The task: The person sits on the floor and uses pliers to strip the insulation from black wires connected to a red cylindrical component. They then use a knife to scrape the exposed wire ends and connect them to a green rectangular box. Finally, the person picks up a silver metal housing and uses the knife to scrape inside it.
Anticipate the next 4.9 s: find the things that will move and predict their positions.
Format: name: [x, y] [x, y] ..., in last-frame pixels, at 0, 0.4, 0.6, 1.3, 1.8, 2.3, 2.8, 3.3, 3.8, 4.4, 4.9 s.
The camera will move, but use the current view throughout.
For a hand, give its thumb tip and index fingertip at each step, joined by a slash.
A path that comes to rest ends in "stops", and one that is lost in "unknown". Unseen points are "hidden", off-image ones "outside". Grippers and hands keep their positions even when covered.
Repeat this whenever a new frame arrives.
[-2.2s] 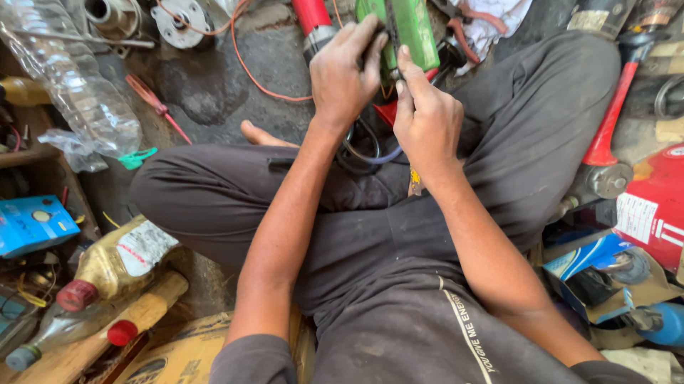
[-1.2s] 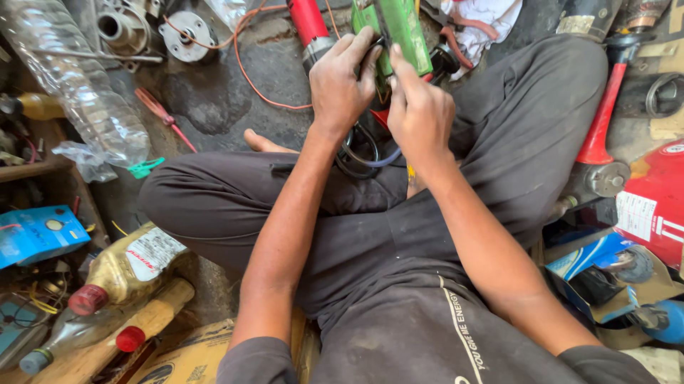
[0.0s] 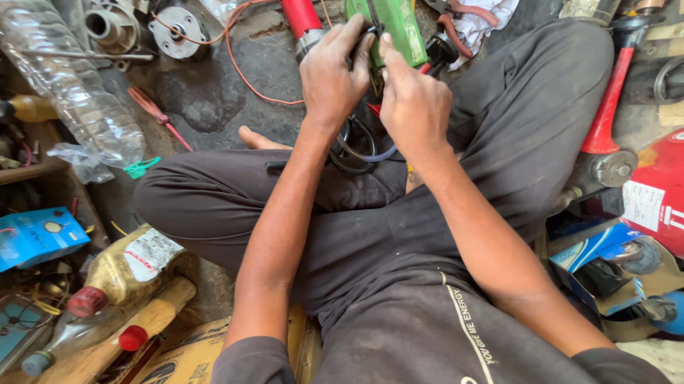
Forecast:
hacksaw blade with yellow end: [381, 34] [385, 51] [387, 53] [395, 76] [396, 65] [396, 63] [396, 56] [396, 45] [392, 43] [395, 51] [399, 83]
left hand: [368, 33]/[361, 12] [368, 35]/[363, 18] [369, 31]/[363, 22] [370, 29]/[366, 17] [372, 23]/[367, 11] [372, 27]/[369, 12] [371, 25]/[367, 13] [374, 27]/[372, 10] [376, 27]/[373, 13] [378, 23]/[373, 14] [365, 16]/[362, 6]
right hand: [390, 71]/[383, 33] [393, 94]/[388, 58] [394, 93]/[390, 61] [404, 110]/[399, 78] [405, 103]/[400, 70] [401, 103]/[396, 69] [404, 96]/[399, 61] [405, 86]/[400, 51] [400, 81]/[395, 43] [402, 95]/[400, 61] [409, 124]/[406, 91]

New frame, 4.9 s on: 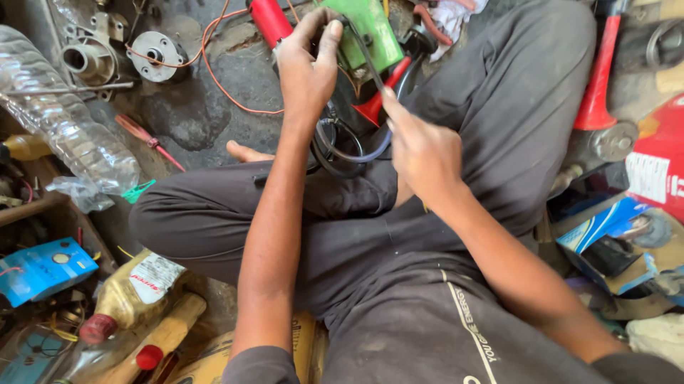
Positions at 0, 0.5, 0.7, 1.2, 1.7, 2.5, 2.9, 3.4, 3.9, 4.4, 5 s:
hacksaw blade with yellow end: [377, 81] [647, 44] [591, 105] [599, 266] [633, 185] [633, 296] [498, 213] [624, 144] [517, 205] [605, 283] [488, 275]
black rubber hose: [351, 134] [381, 136] [395, 175] [429, 208] [452, 206] [450, 217] [444, 211] [357, 246] [390, 237] [425, 223] [411, 209]
left hand: [337, 20]/[335, 10] [396, 151]/[397, 109] [417, 195]/[423, 143] [454, 215]/[425, 181] [475, 219]/[465, 178] [481, 228]/[469, 193] [467, 215]/[473, 181] [380, 258]/[367, 221] [428, 254]/[386, 228] [460, 293]/[462, 263] [418, 269]/[411, 244]
right hand: [392, 121]/[384, 89] [613, 76]/[621, 71] [554, 129]/[571, 102] [471, 211]/[490, 182] [507, 202]/[513, 209] [509, 214]/[526, 203] [465, 210]/[510, 181] [650, 102]/[632, 128] [439, 251]/[407, 215] [481, 268]/[465, 245] [450, 251]/[437, 232]

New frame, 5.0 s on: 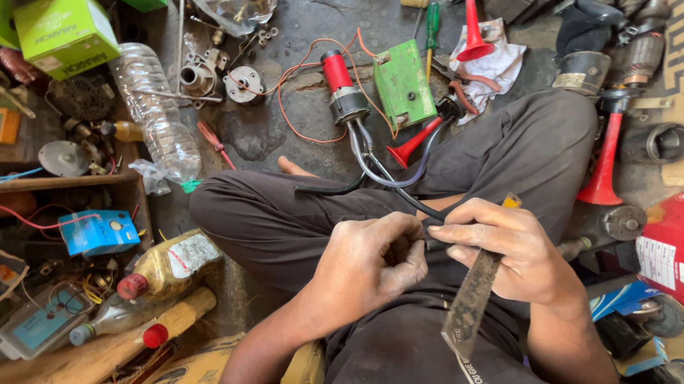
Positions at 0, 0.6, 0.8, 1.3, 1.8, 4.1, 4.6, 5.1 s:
hacksaw blade with yellow end: [481, 275] [557, 239] [547, 269] [455, 254] [609, 206] [563, 175] [556, 176] [478, 100]
black rubber hose: [422, 207] [443, 223] [442, 227] [416, 201] [446, 215] outside outside [436, 8]
red cylindrical air horn compressor: [342, 87] [342, 87] [342, 87] [342, 87] [342, 87] hidden outside [303, 38]
small red horn trumpet with tube: [415, 142] [415, 142] [415, 142] [415, 142] [415, 142] outside outside outside
left hand: [421, 256]/[418, 233] [430, 244]/[425, 224] [427, 237]/[425, 215] [407, 245]/[397, 230] [338, 165]/[345, 177] outside outside [306, 20]/[317, 19]
right hand: [451, 252]/[441, 230] [467, 241]/[458, 220] [454, 243]/[448, 220] [435, 237]/[423, 212] [522, 208]/[514, 198] [550, 176]/[566, 172] [542, 178]/[557, 174] [452, 40]/[468, 41]

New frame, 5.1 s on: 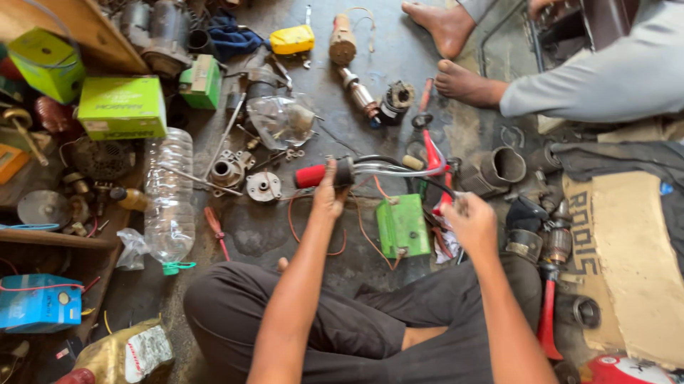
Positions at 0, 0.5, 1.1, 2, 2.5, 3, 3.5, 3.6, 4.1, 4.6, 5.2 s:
hacksaw blade with yellow end: [462, 254] hidden hidden [483, 257] [410, 331] [399, 283] [400, 274] [399, 287] [393, 280] [429, 275] [424, 275]
black rubber hose: [433, 183] [436, 179] [466, 205] stops
red cylindrical air horn compressor: [324, 174] [331, 170] [338, 148] stops
left hand: [330, 163]/[336, 163] [343, 164]/[346, 165] [367, 172]/[363, 157] [299, 243]/[339, 215] [307, 248]/[350, 222] [307, 247]/[350, 223] [313, 249]/[351, 227] [314, 248]/[350, 227] [391, 255]/[390, 243] [368, 240]/[374, 237] [375, 246]/[377, 241]
right hand: [445, 208]/[455, 211] [437, 189]/[447, 175] [519, 253]/[521, 245] [493, 249]/[465, 234] [392, 267]/[398, 264] [397, 262]/[407, 235] [400, 250]/[411, 230] [398, 259]/[406, 247] [390, 279]/[399, 262] [426, 301]/[428, 296] [428, 295]/[431, 292]

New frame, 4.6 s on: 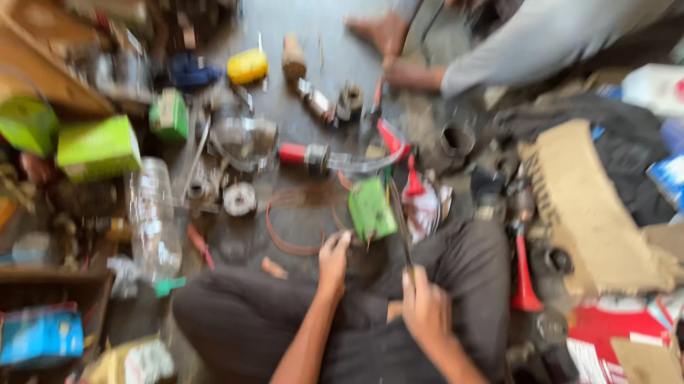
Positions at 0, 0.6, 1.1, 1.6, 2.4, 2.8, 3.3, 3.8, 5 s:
hacksaw blade with yellow end: [407, 259] [405, 260] [429, 238] hidden hidden [435, 244] [424, 238] stops
black rubber hose: [433, 197] [433, 197] [433, 197] [432, 193] [430, 186] [386, 181] stops
small red horn trumpet with tube: [390, 139] [390, 139] [390, 139] [386, 139] [367, 142] stops
green rectangular battery: [371, 209] [371, 209] [371, 209] [371, 209] [371, 209] [371, 209] [363, 208] [342, 226] [349, 221]
thin orange-red wire: [268, 209] [268, 209] [268, 209] [268, 209] [268, 209] [268, 209] [268, 209] [288, 258] [265, 217]
left hand: [347, 237]/[353, 234] [353, 240]/[354, 236] [383, 226]/[379, 217] [340, 196]/[344, 194] [347, 197]/[349, 200] [383, 227]/[379, 227] [288, 182]/[299, 189] [242, 178]/[259, 195] [316, 247]/[317, 246]
right hand: [405, 282]/[407, 277] [405, 276]/[410, 273] [445, 246]/[449, 230] [400, 151]/[398, 150] [403, 179]/[410, 167] [392, 242]/[392, 222] [350, 214]/[381, 176] [361, 239]/[342, 194] [358, 236]/[352, 198]

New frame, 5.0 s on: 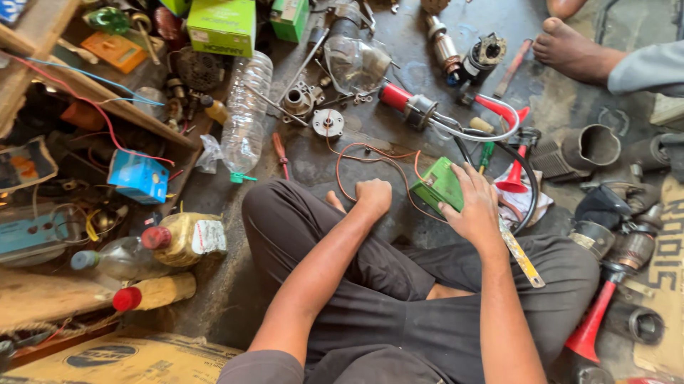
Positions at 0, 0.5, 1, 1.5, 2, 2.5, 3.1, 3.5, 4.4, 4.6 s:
hacksaw blade with yellow end: [511, 241] [511, 241] [511, 241] [508, 245] [506, 249] [554, 235] [549, 224] [539, 214] stops
green rectangular battery: [442, 188] [451, 194] [451, 194] [451, 194] [451, 194] [451, 194] [451, 194] [451, 194] [411, 171] [397, 154]
thin orange-red wire: [347, 147] [381, 150] [453, 179] [375, 193] [356, 140] [343, 148] [346, 157] [345, 164] [321, 144] [310, 142]
left hand: [384, 197]/[384, 196] [389, 191]/[381, 182] [399, 190]/[406, 191] [270, 110]/[291, 107] [269, 116]/[278, 103] [268, 104]/[275, 107] [275, 115]/[282, 111] [287, 111]/[292, 114] [237, 102]/[246, 92] [219, 102]/[201, 95]
right hand: [440, 206]/[454, 165] [420, 161]/[425, 160] [508, 149]/[528, 139] [465, 244]/[471, 230] [503, 275]/[520, 260] [572, 289]/[584, 270] [537, 258]/[554, 249] [452, 216]/[487, 185] [400, 183]/[427, 155] [391, 169]/[413, 135]

